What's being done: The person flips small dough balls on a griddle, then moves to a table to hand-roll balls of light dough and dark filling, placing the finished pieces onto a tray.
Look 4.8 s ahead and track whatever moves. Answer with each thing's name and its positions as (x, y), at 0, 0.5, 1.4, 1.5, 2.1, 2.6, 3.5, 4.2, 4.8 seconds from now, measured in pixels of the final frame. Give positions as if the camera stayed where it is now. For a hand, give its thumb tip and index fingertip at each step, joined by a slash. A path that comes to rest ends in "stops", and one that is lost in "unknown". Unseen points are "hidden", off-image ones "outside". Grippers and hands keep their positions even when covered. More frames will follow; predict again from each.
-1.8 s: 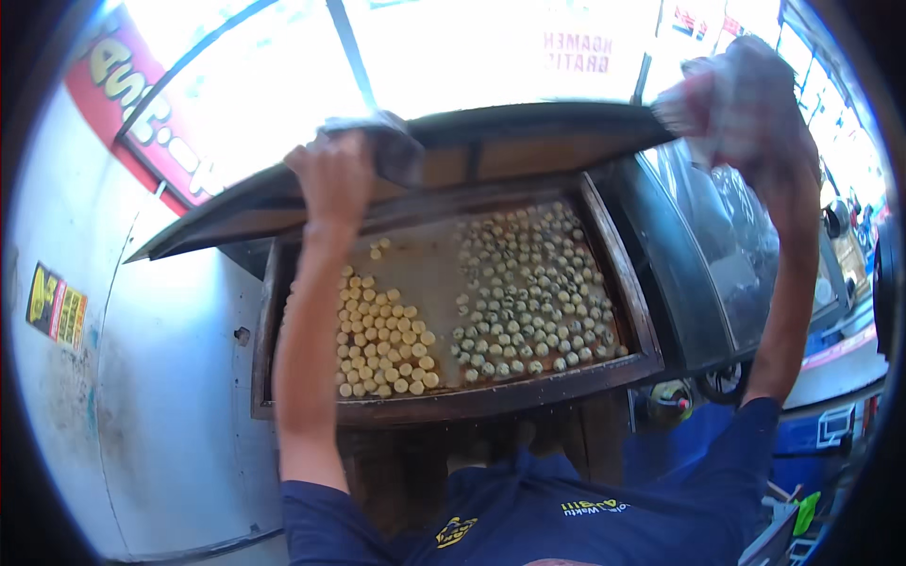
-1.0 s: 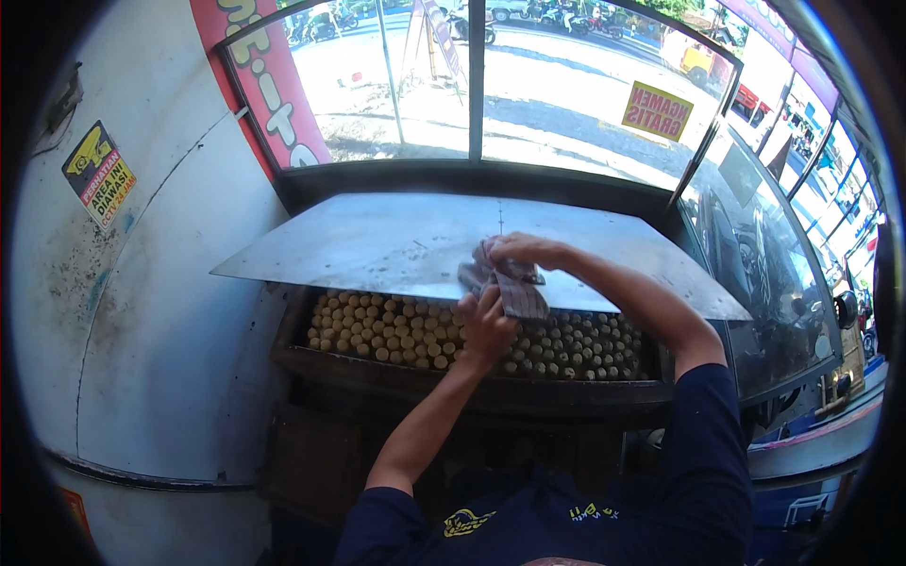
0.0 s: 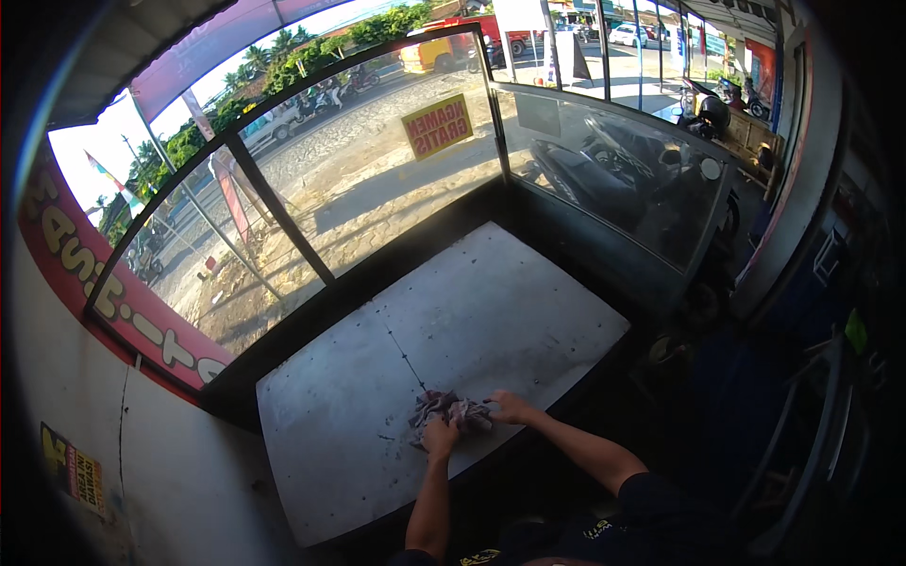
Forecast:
left hand: (457, 419)/(446, 421) (585, 531)/(586, 526) (681, 565)/(677, 565) (687, 560)/(683, 561) (715, 550)/(709, 553) (711, 557)/(704, 557) outside stops
right hand: (486, 415)/(483, 398) (682, 553)/(679, 551) outside outside outside outside outside outside outside

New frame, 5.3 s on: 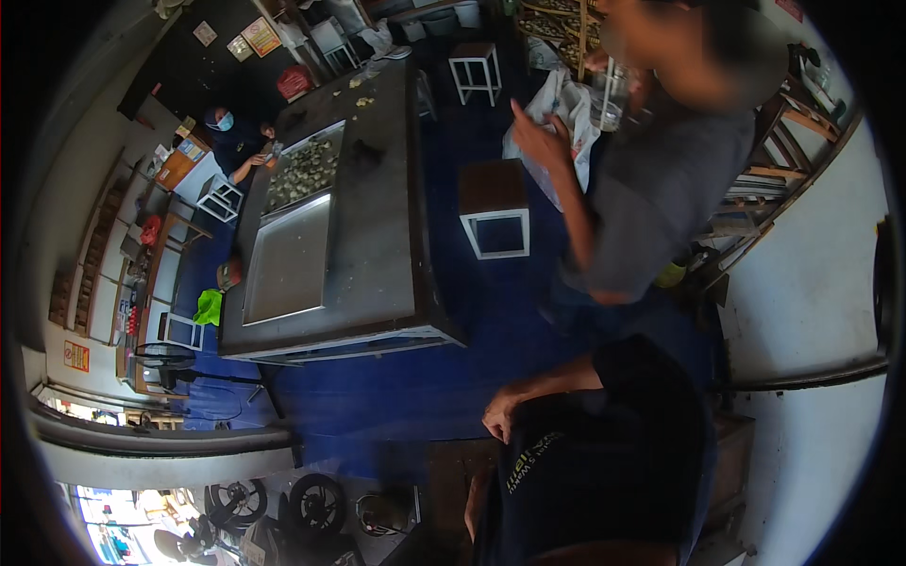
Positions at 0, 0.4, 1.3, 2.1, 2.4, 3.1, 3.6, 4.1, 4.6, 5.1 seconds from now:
left hand: (489, 470)/(490, 468) (493, 457)/(493, 454) (453, 414)/(450, 406) (244, 548)/(233, 536) (230, 454)/(225, 448) (198, 322)/(199, 324) (250, 241)/(251, 246) (283, 200)/(285, 208) (274, 201)/(274, 210) (372, 236)/(378, 239)
right hand: (507, 444)/(501, 445) (498, 420)/(495, 415) (503, 366)/(500, 358) (567, 287)/(569, 280) (554, 280)/(557, 274) (490, 229)/(496, 223) (440, 222)/(443, 219) (392, 197)/(394, 196) (419, 200)/(421, 199) (412, 167)/(409, 161)

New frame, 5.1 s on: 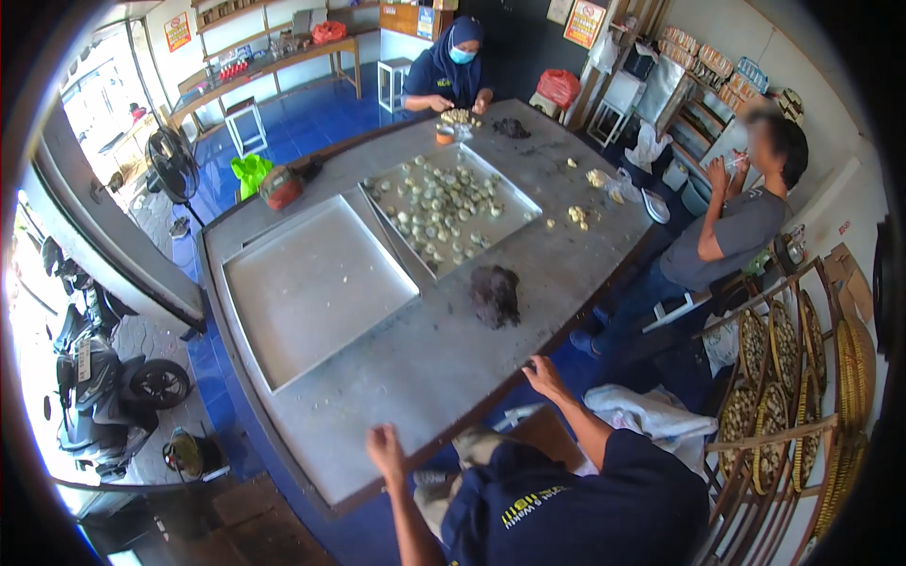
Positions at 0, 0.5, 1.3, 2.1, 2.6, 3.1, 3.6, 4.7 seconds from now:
clump of pale yellow dough pieces: (578, 216) (578, 216) (562, 214) (528, 276) (433, 345) stops
left hand: (389, 425)/(391, 431) (449, 416)/(449, 424) (423, 440)/(416, 444) (441, 384)/(440, 384) (419, 355)/(409, 346) (411, 367)/(407, 364) (459, 363)/(455, 360) (463, 356)/(455, 347)
right hand: (524, 369)/(531, 356) (557, 273)/(568, 259) (559, 219)/(569, 205) (513, 282)/(510, 271) (503, 326)/(515, 299) (499, 314)/(507, 279) (504, 328)/(509, 313) (513, 336)/(510, 322)

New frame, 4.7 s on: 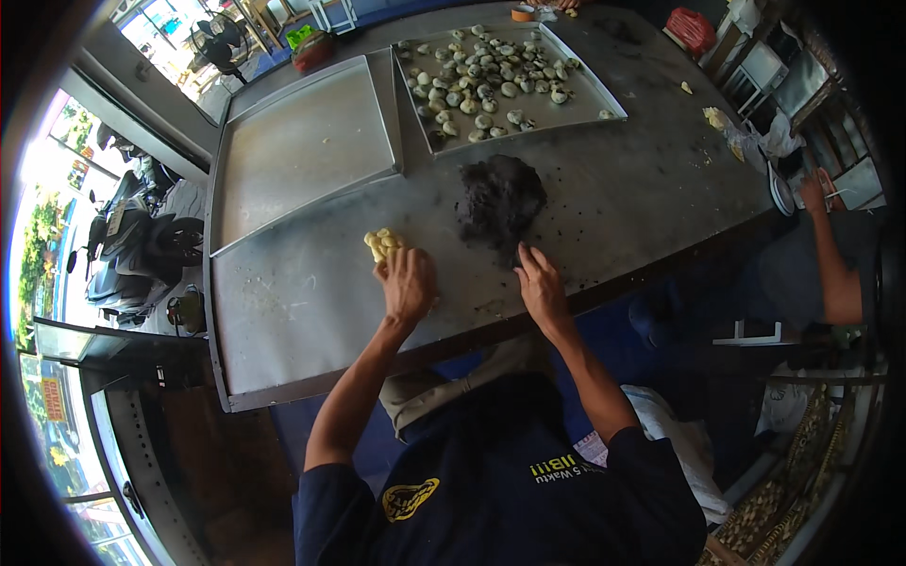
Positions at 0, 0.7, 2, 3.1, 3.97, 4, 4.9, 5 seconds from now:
left hand: (431, 271)/(425, 255) (407, 293)/(407, 286) (451, 297)/(444, 285) (440, 285)/(439, 282) (436, 269)/(429, 262) (438, 284)/(429, 275) (344, 252)/(349, 248) (343, 254)/(348, 254)
right hand: (519, 268)/(521, 245) (524, 289)/(508, 279) (438, 301)/(431, 289) (512, 237)/(515, 229) (513, 256)/(530, 227) (514, 256)/(530, 229) (528, 252)/(529, 234) (529, 261)/(529, 241)

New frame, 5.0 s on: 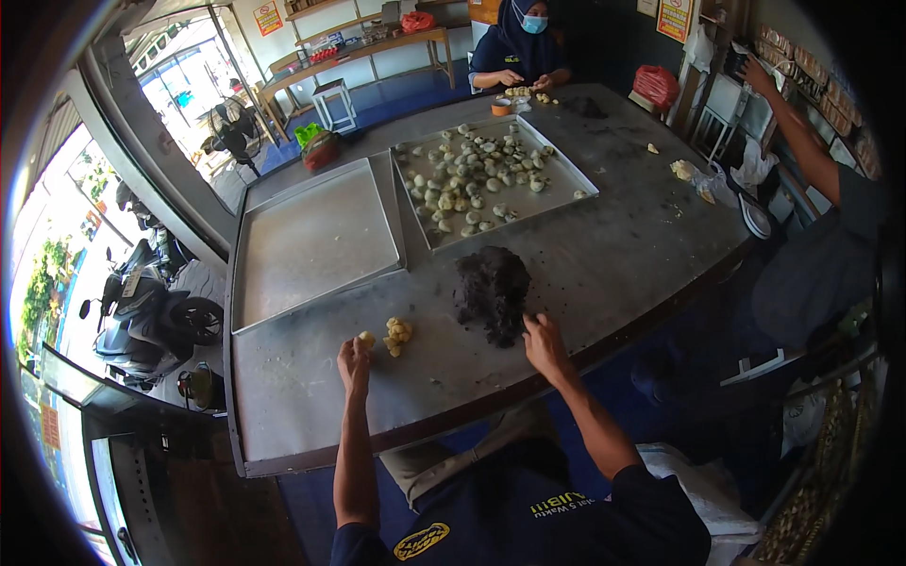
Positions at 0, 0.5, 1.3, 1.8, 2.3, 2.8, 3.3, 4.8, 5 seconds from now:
small piece of pale dough: (365, 341) hidden hidden hidden (427, 386) (428, 383) (429, 380) (444, 367) (446, 374)
left hand: (357, 339)/(361, 339) (371, 335)/(368, 335) (387, 342)/(391, 337) (412, 385)/(410, 372) (429, 345)/(417, 325) (426, 347)/(419, 339) (417, 381)/(413, 373) (455, 369)/(447, 362) (464, 373)/(453, 365)
right hand: (524, 338)/(523, 320) (523, 337)/(522, 323) (534, 336)/(533, 321) (553, 351)/(543, 334) (541, 303)/(534, 297) (552, 352)/(543, 344) (500, 385)/(484, 381) (450, 373)/(442, 362) (454, 367)/(454, 347)

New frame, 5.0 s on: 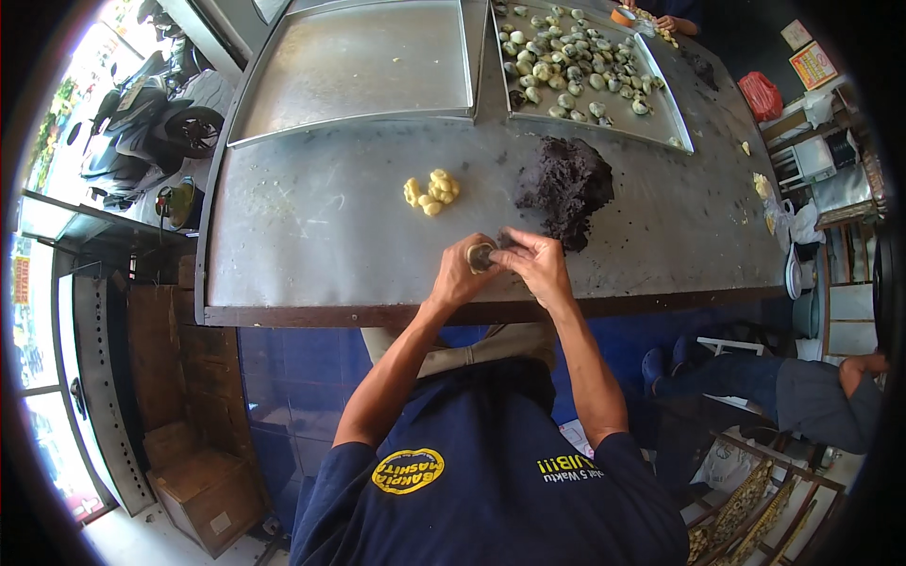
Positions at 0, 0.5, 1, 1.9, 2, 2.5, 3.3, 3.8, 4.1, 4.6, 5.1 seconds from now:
left hand: (501, 265)/(492, 250) (483, 230)/(486, 247) (492, 250)/(490, 245) (472, 242)/(473, 222) (472, 266)/(477, 246) (429, 172)/(418, 176) (383, 181)/(384, 171) (457, 243)/(445, 231) (475, 208)/(466, 191) (472, 226)/(468, 211) (461, 248)/(457, 235)
right hand: (495, 254)/(500, 230) (560, 242)/(585, 215) (561, 243)/(577, 228) (551, 248)/(575, 229) (542, 250)/(573, 226) (572, 240)/(575, 226) (551, 243)/(559, 225) (565, 252)/(576, 231) (556, 249)/(557, 248) (569, 287)/(574, 259) (564, 273)/(555, 258)

